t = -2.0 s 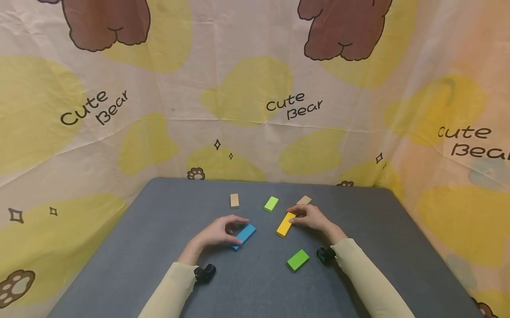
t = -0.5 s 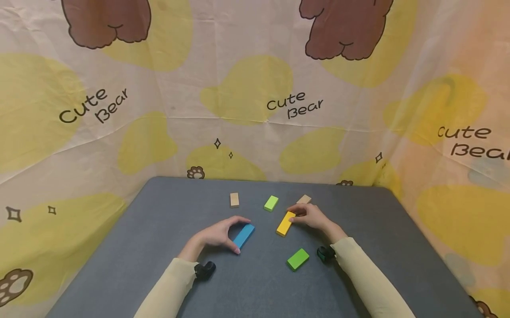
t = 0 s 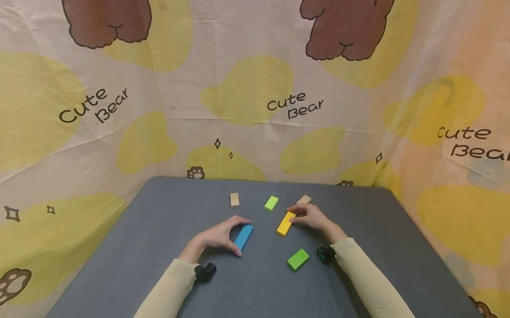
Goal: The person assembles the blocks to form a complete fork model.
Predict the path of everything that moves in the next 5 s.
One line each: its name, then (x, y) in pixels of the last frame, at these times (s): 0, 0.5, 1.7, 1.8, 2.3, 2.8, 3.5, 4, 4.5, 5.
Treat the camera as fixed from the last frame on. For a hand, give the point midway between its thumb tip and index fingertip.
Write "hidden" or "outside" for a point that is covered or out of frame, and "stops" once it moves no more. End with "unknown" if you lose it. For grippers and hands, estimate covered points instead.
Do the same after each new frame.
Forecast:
long blue block: (243, 238) (243, 238) (254, 237) (254, 237) (259, 237) (262, 240) (266, 243) (268, 247) (269, 251) (270, 254)
left hand: (243, 238) (243, 238) (254, 236) (254, 236) (259, 236) (262, 240) (266, 242) (268, 247) (270, 250) (271, 253)

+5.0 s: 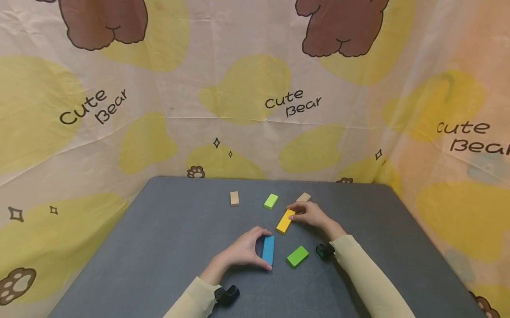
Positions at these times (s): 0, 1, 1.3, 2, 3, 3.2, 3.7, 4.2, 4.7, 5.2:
left hand: (270, 250) (270, 251) (270, 251) (270, 243) (269, 260) (269, 261) unknown

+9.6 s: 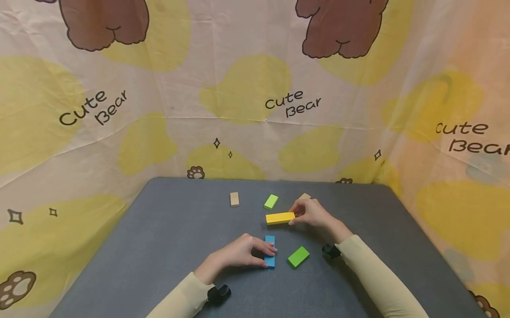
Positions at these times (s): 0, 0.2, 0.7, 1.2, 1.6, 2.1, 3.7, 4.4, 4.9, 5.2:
long yellow block: (280, 218) (278, 219) (274, 222) (270, 226) (271, 229) stops
right hand: (287, 219) (284, 220) (281, 223) (278, 227) (278, 230) stops

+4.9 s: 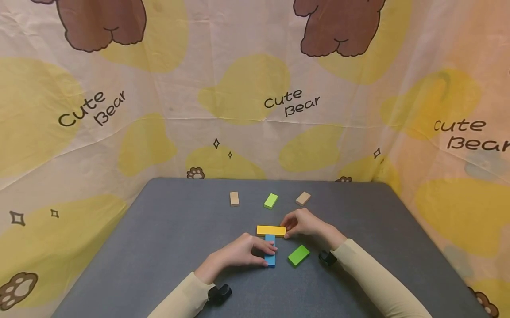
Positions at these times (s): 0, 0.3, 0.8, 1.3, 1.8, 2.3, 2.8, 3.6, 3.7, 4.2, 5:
right hand: (280, 233) (279, 233) (279, 233) (280, 231) (288, 233) (295, 239) (299, 246) (295, 254) (294, 255) (291, 258) (292, 259)

